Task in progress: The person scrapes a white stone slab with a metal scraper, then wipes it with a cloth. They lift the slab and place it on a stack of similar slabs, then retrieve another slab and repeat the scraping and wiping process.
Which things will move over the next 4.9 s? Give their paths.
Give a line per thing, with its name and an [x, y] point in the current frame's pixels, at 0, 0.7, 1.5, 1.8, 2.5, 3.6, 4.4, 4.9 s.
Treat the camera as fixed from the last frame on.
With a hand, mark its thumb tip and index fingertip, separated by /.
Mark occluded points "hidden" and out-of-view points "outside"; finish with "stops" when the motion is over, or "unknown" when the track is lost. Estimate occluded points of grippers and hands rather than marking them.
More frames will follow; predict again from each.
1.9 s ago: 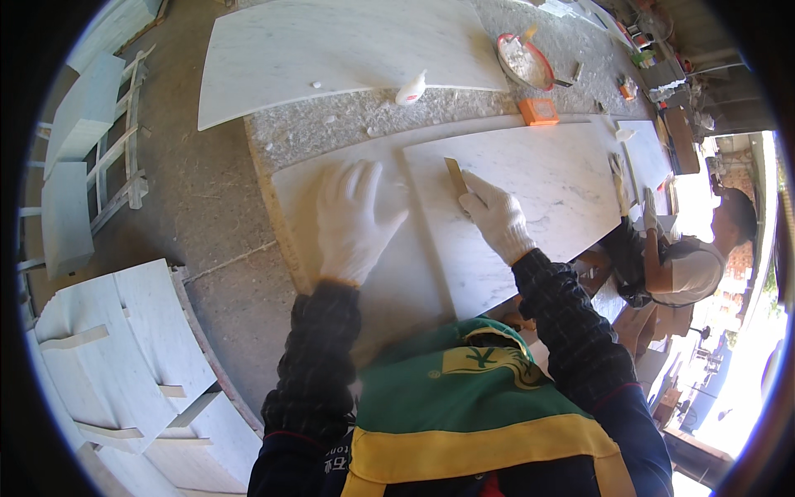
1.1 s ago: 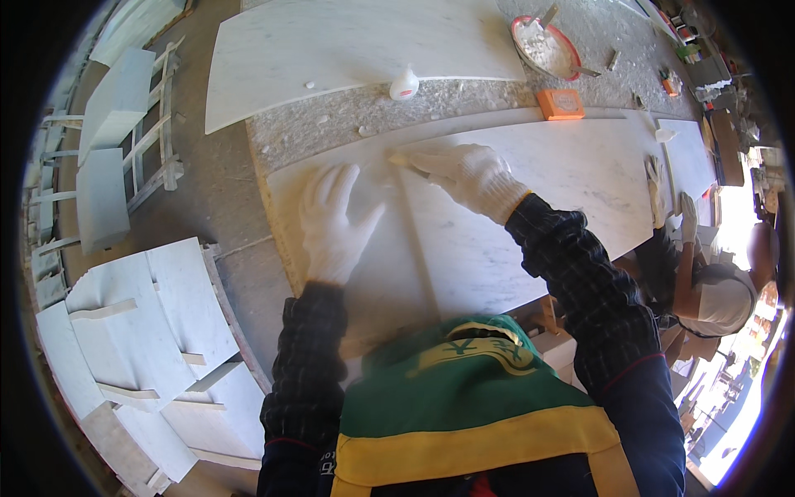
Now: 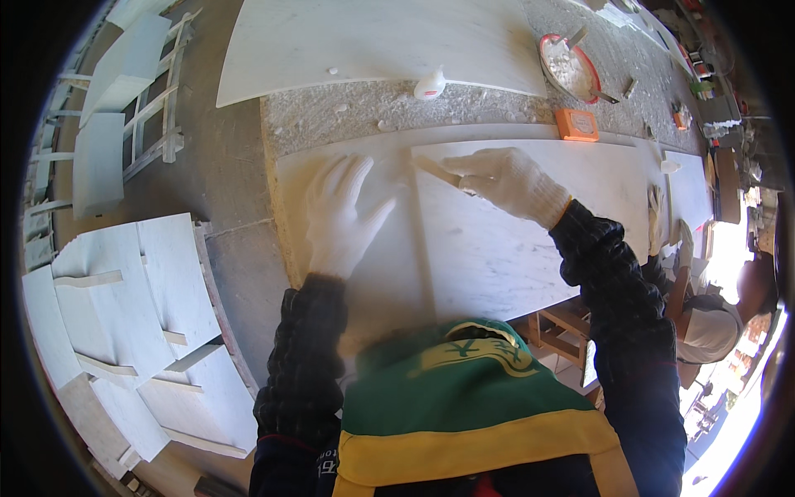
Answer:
metal scraper: [441, 173] [498, 155] [558, 138] [607, 104] hidden hidden hidden hidden
left hand: [383, 203]/[366, 161] [389, 195]/[372, 161] [386, 200]/[371, 163] [379, 203]/[367, 169] [370, 196]/[353, 164] [352, 181]/[340, 160] [343, 179]/[331, 156] [333, 216]/[314, 185]
right hand: [463, 185]/[444, 172] [423, 149]/[426, 137] [573, 138]/[560, 131] [605, 107]/[598, 105] [533, 202]/[547, 171] [441, 178]/[420, 157] [452, 312]/[446, 297] [606, 282]/[618, 269]

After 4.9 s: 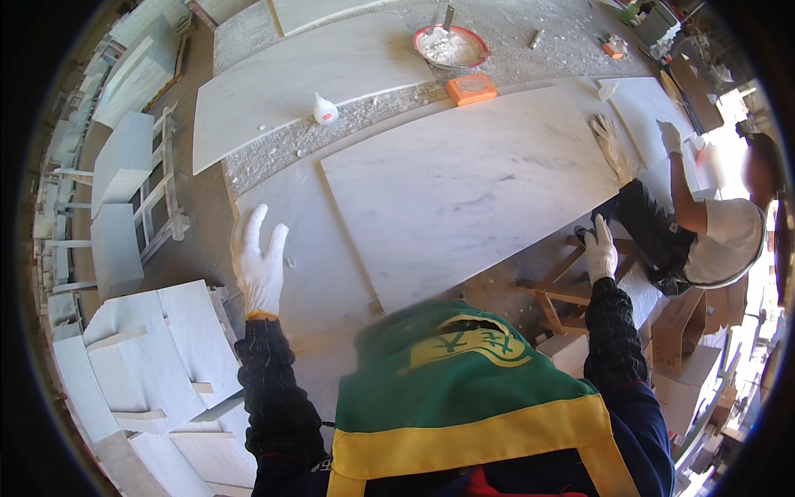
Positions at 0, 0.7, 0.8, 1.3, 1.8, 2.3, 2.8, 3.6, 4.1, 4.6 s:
white marble slab with grey veins: [470, 193] [470, 193] [470, 193] [470, 193] [470, 193] [470, 193] [470, 193] [470, 193] [479, 176] [483, 212]
left hand: [279, 231]/[260, 210] [357, 288]/[344, 271] [356, 285]/[345, 268] [356, 287]/[354, 264] [360, 284]/[358, 262] [359, 286]/[359, 263] [351, 288]/[350, 265] [342, 270]/[333, 254] [325, 172]/[313, 151] [330, 166]/[322, 165]
right hand: [589, 233]/[599, 216] [577, 226]/[584, 195] [563, 234]/[572, 200] [414, 318]/[387, 289] [507, 259]/[502, 230] [499, 272]/[496, 236] [444, 290]/[430, 262] [595, 189]/[604, 177] [597, 186]/[605, 182] [609, 229]/[605, 234]

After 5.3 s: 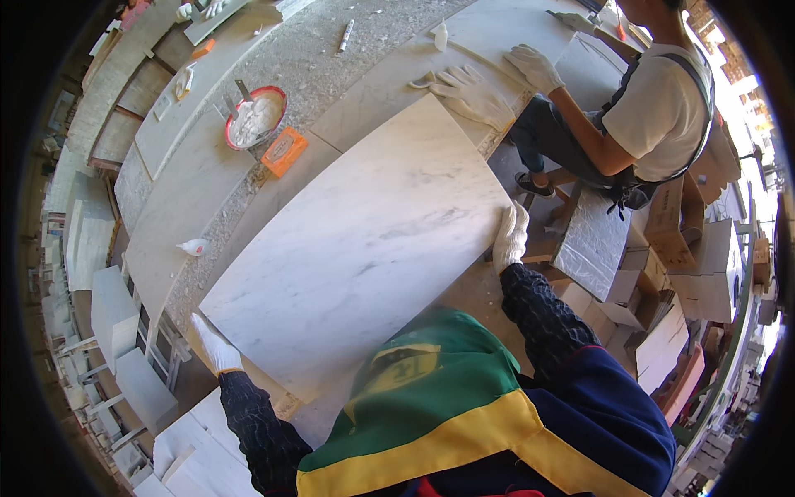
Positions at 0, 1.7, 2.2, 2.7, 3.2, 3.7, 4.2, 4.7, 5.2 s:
white marble slab with grey veins: [370, 246] [350, 348] [315, 457] [284, 476] [227, 467] [165, 429] [138, 406] [141, 421] [160, 433]
left hand: [192, 313]/[203, 304] outside/[281, 478] outside outside outside outside [149, 496]/[152, 486] outside outside
right hand: [510, 207]/[513, 203] [460, 206]/[435, 209] [276, 355]/[268, 336] [214, 372]/[232, 384] [176, 371]/[177, 385] [128, 335]/[137, 351] [114, 334]/[115, 341] [107, 363]/[110, 361] [108, 385]/[118, 393]

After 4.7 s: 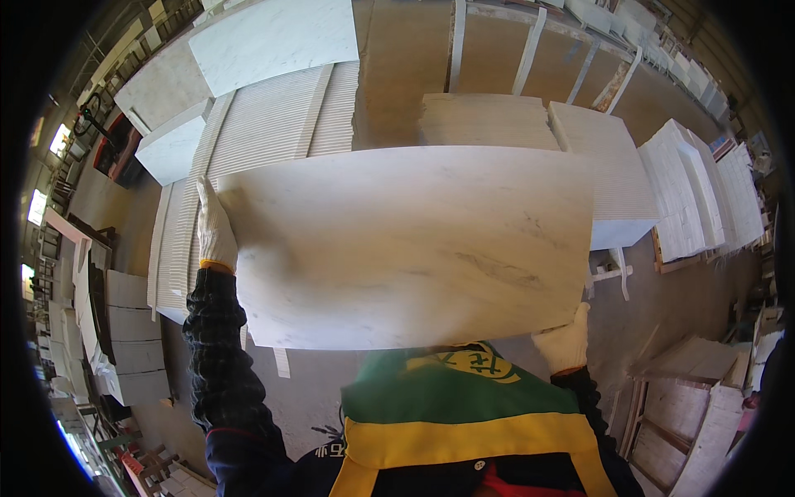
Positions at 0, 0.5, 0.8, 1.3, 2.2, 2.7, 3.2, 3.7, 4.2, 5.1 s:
white marble slab with grey veins: [410, 246] [337, 217] [272, 168] [261, 42] [238, 43] [241, 45] [255, 38] [259, 40] [271, 41] [283, 44]
left hand: [199, 179]/[225, 185] [188, 264]/[214, 263] [149, 258]/[170, 257] [95, 163]/[118, 155] [149, 86]/[167, 79] [160, 83]/[177, 75] [200, 84]/[201, 90] [217, 96]/[211, 103] [216, 99]/[212, 105] [311, 189]/[295, 185]
right hand: [552, 308]/[551, 298] [540, 221]/[506, 220] [499, 173]/[469, 184] [413, 83]/[394, 95] [386, 66]/[380, 72] [385, 64]/[379, 68] [381, 62]/[374, 70] [394, 60]/[396, 68] [405, 64]/[402, 69] [424, 99]/[418, 114]

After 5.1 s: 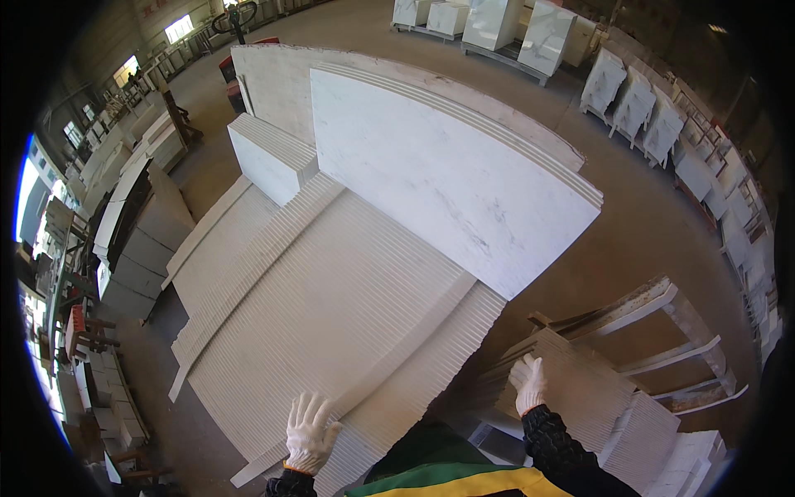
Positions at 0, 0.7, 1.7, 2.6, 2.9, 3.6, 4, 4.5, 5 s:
white stone slab: hidden [530, 433] [530, 433] [530, 433] [533, 438] [516, 449] [496, 474] outside outside
left hand: [342, 425]/[332, 402] [348, 457]/[345, 435] [336, 450]/[335, 430] [468, 388]/[449, 381] [472, 389]/[453, 383] [456, 407]/[440, 403] [416, 446]/[409, 444] outside outside
right hand: [539, 358]/[522, 355] outside outside [586, 454]/[582, 453] [589, 453]/[585, 454] [582, 468]/[570, 464] [580, 484]/[572, 483] [567, 476]/[550, 495] outside

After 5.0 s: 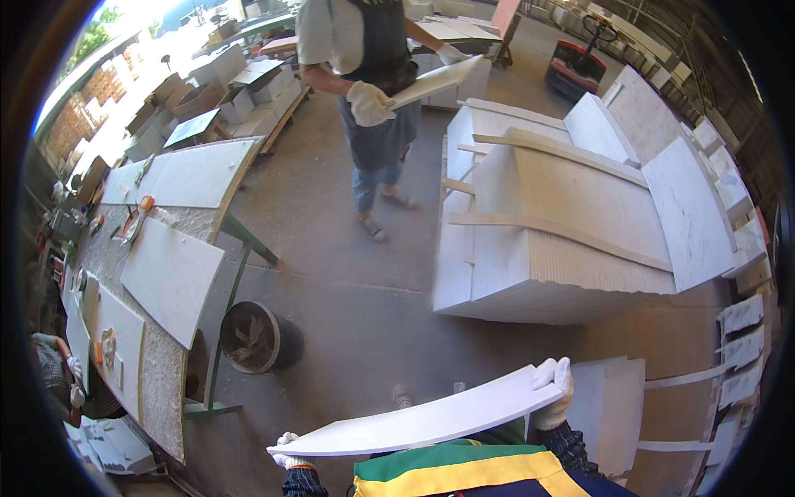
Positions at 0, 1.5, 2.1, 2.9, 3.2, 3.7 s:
white stone slab: [422, 420] [300, 194] [293, 150] [260, 126] [229, 135] [193, 163]
left hand: [270, 442]/[282, 443] [320, 359]/[316, 363] [300, 269]/[306, 273] [316, 183]/[315, 193] [302, 155]/[302, 182] [220, 172]/[229, 184]
right hand: [571, 360]/[543, 387] [279, 82]/[280, 103] [265, 82]/[271, 98] [222, 101]/[228, 106] [182, 126]/[187, 139] [140, 168]/[140, 178]

